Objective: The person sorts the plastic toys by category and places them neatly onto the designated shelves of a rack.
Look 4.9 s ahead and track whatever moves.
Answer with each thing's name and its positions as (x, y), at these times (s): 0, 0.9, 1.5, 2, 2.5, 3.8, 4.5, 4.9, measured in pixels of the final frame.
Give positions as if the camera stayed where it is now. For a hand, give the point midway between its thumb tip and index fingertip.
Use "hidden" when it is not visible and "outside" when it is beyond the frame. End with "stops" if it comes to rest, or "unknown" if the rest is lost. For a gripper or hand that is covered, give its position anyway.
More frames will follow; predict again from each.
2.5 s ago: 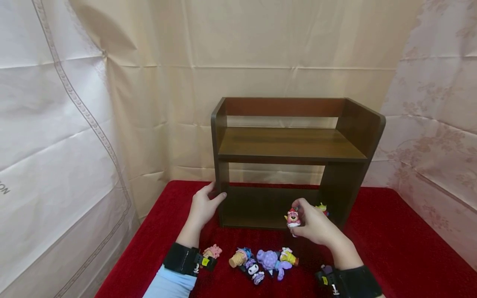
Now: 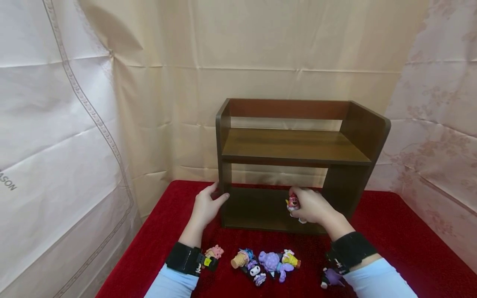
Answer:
pink bear cupcake figure: (293, 204) (287, 209) (287, 210) stops
right hand: (291, 205) (286, 210) (287, 212) (288, 214) (290, 213) (289, 212) (291, 198) (295, 197)

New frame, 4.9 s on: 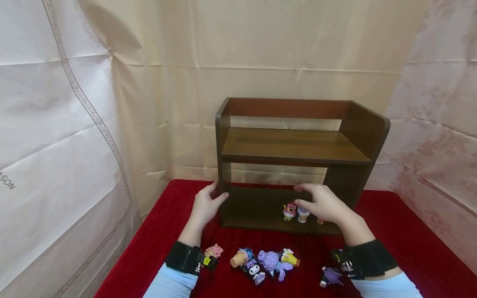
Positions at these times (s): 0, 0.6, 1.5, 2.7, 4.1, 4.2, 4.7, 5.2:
right hand: (295, 196) (295, 202) (291, 219) (287, 250) (288, 262) (289, 262) (292, 259) (293, 252)

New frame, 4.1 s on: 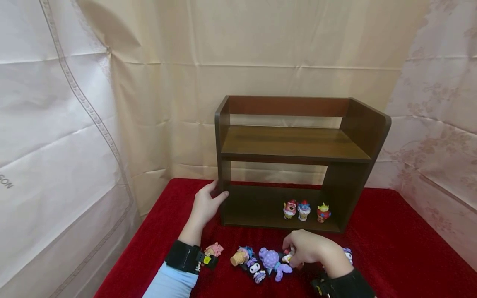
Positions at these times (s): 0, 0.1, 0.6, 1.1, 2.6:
right hand: (289, 261) (290, 261) (292, 258) (293, 251) unknown

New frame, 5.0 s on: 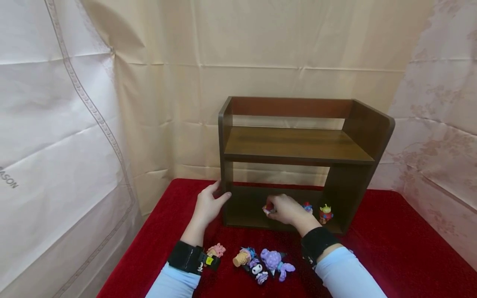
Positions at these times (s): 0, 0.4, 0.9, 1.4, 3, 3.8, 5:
right hand: (269, 212) (269, 213) (272, 209) (270, 211) (270, 210) (276, 211) (276, 203)

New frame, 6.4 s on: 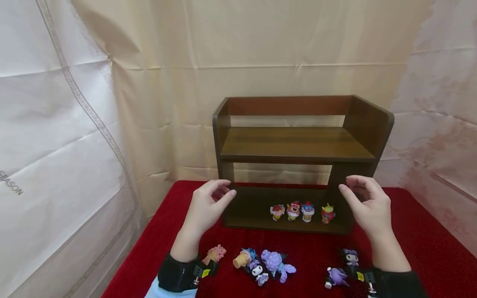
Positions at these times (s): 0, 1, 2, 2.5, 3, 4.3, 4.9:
blue ice cream cone figure: (244, 258) (244, 258) (244, 258) (247, 256) (247, 257) (250, 257) (253, 243)
left hand: (233, 189) (253, 215) (253, 251) (251, 259) (250, 261) (252, 260) (257, 245)
right hand: (347, 185) (367, 178) (354, 184) stops

